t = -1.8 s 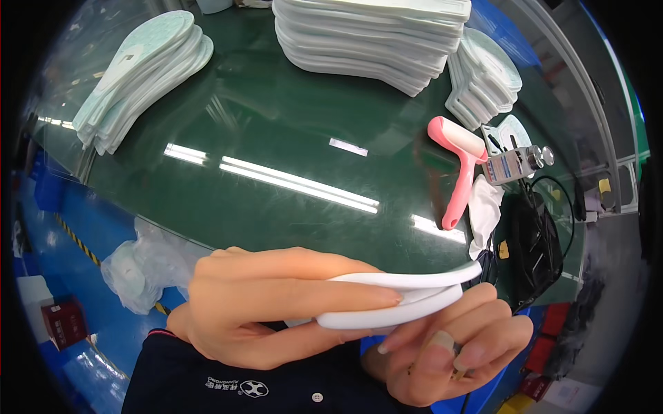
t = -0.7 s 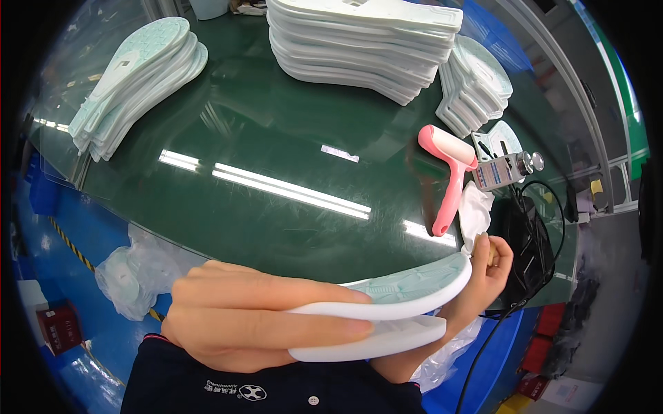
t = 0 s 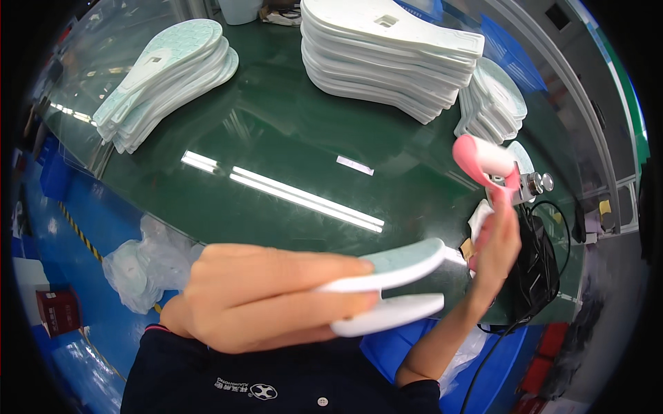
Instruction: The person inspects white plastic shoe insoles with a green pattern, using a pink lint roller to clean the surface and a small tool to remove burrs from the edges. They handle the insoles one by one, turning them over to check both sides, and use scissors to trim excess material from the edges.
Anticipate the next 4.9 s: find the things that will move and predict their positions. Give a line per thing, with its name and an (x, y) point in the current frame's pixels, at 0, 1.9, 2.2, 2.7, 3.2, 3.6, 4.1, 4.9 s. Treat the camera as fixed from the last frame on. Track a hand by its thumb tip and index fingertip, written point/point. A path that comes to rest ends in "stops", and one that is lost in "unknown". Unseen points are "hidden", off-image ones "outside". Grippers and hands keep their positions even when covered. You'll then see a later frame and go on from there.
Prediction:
white plastic insole with green leaf pattern: (368, 290) (368, 310) (367, 305) (382, 241) (374, 274) (372, 261) (402, 265) (389, 235)
pink lint roller: (494, 182) (468, 192) stops
left hand: (338, 307)/(363, 288) (327, 327)/(357, 308) (357, 335)/(359, 287) (295, 237)/(267, 139) (346, 317)/(360, 250) (342, 300)/(364, 282) (356, 279)/(376, 250) (348, 259)/(348, 220)
right hand: (500, 203)/(488, 201) (360, 342)/(403, 257) (363, 315)/(385, 263) (420, 285)/(472, 241) (411, 281)/(431, 256) (396, 275)/(414, 255) (405, 307)/(411, 300) (376, 264)/(362, 250)

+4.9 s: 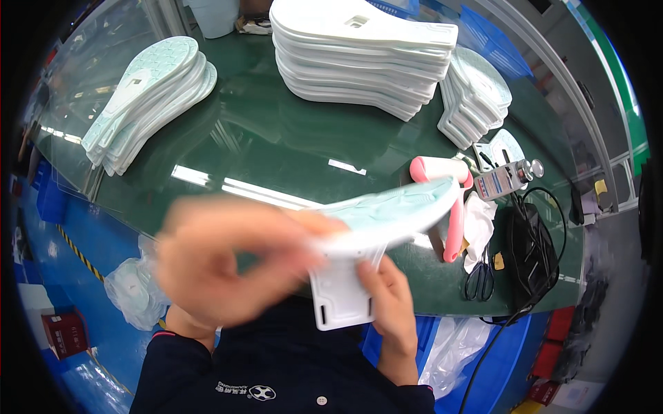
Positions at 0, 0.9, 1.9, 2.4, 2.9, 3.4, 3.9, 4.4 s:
white plastic insole with green leaf pattern: (368, 238) (386, 287) (402, 290) (404, 267) (400, 257) (353, 276) (353, 261) (347, 260)
left hand: (317, 268)/(312, 231) (296, 306)/(297, 277) (316, 338)/(331, 307) (311, 311)/(281, 253) (274, 252)/(295, 225) (316, 285)/(324, 233) (297, 249)/(295, 233) (323, 277)/(321, 272)
right hand: (362, 267)/(348, 253) (401, 311)/(461, 237) (393, 327)/(486, 259) (444, 291)/(495, 231) (446, 266)/(473, 212) (365, 319)/(425, 250) (384, 300)/(432, 249) (387, 289)/(491, 223)

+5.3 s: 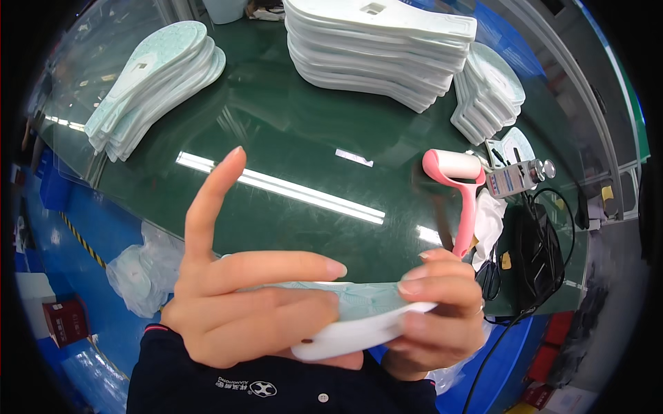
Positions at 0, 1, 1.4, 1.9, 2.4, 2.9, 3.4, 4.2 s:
white plastic insole with green leaf pattern: (347, 313) (370, 298) (369, 310) (361, 303) (360, 304) (352, 301) (362, 276) (362, 234)
left hand: (359, 356)/(323, 302) (342, 314)/(338, 296) (336, 330)/(330, 304) (328, 329)/(335, 304) (348, 340)/(338, 314) (351, 344)/(339, 324) (344, 305)/(347, 295) (320, 253)/(334, 243)
right hand: (371, 354)/(394, 329) (422, 334)/(451, 275) (402, 341)/(446, 280) (386, 327)/(418, 274) (386, 344)/(418, 296) (385, 357)/(420, 304) (396, 334)/(428, 280) (473, 247)/(479, 244)

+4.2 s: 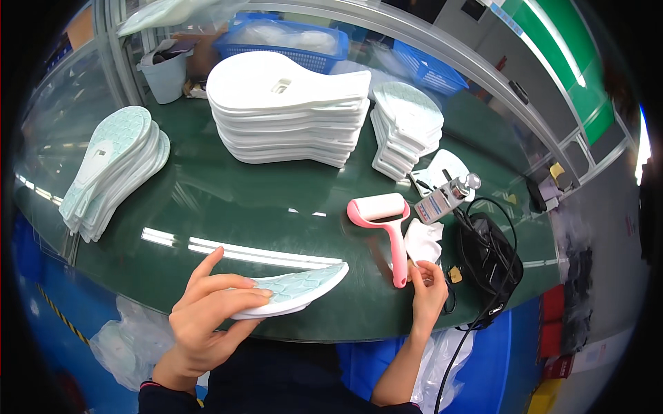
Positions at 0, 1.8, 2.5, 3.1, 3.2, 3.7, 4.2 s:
white plastic insole with green leaf pattern: (285, 290) (279, 310) (274, 303) (281, 305) (283, 307) (281, 302) (283, 313)
small yellowish deburring tool: hidden (443, 293) (353, 368) (360, 357) (362, 358) (367, 348) hidden
left hand: (258, 310)/(262, 300) (267, 333)/(267, 330) (285, 357)/(285, 348) (286, 354)/(290, 344) (287, 356)/(291, 345) (289, 357)/(290, 346) (289, 368)/(292, 368)
right hand: (414, 271)/(419, 267) (452, 295)/(456, 272) (320, 355)/(349, 348) (321, 349)/(351, 342) (322, 351)/(352, 343) (331, 339)/(364, 332) (335, 361)/(370, 361)

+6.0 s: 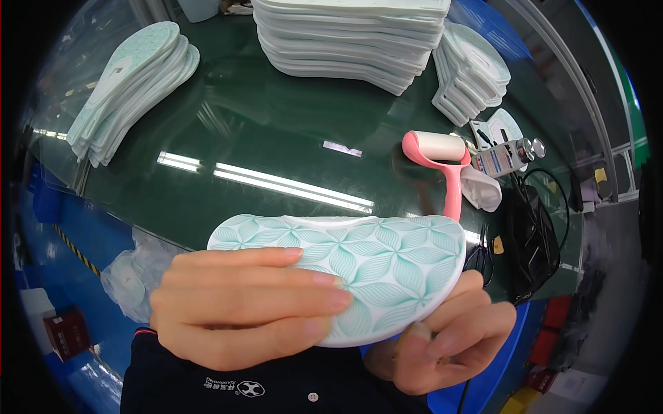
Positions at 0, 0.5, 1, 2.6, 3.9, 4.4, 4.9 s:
white plastic insole with green leaf pattern: (340, 274) (334, 268) (314, 251) (291, 217) (320, 284) (318, 270) (323, 281)
pink lint roller: (444, 166) (444, 166) (491, 190) (429, 193) (432, 189) stops
small yellowish deburring tool: hidden hidden hidden hidden (420, 362) (428, 352) (455, 345)
left hand: (298, 319)/(305, 318) (283, 301)/(303, 292) (275, 284)/(281, 271) (232, 237)/(213, 212) (279, 332)/(278, 328) (285, 321)/(294, 313) (280, 326)/(274, 317)
right hand: (388, 328)/(443, 338) (477, 216)/(486, 209) (520, 219)/(494, 205) (456, 208)/(456, 200) (410, 356)/(462, 336) (372, 343)/(437, 333) (422, 349)/(476, 334)

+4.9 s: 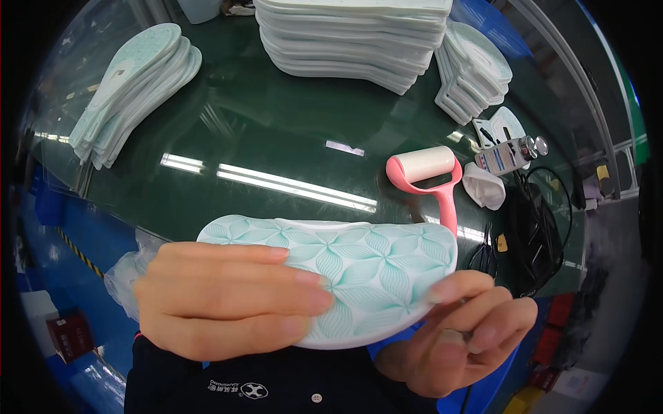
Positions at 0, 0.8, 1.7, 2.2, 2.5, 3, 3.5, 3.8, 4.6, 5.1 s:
white plastic insole with green leaf pattern: (329, 277) (327, 271) (329, 287) (328, 287) (327, 281) (318, 267) (322, 278) (323, 275) (316, 279) (326, 273)
small yellowish deburring tool: (459, 339) (406, 350) (418, 346) (414, 348) (415, 342) (450, 347) (428, 347) (431, 342) (434, 354) (399, 350)
left hand: (287, 322)/(281, 313) (296, 324)/(292, 317) (275, 320)/(277, 318) (279, 322)/(282, 316) (284, 319)/(283, 313) (286, 328)/(284, 321) (276, 334)/(272, 333) (280, 334)/(277, 334) (243, 344)/(251, 366) (257, 324)/(259, 340)
right hand: (427, 343)/(480, 328) (377, 321)/(426, 339) (422, 348)/(467, 334) (423, 341)/(467, 332) (408, 337)/(460, 326) (467, 325)/(499, 302) (417, 347)/(471, 328) (429, 358)/(469, 327) (426, 369)/(462, 344) (386, 319)/(435, 334)

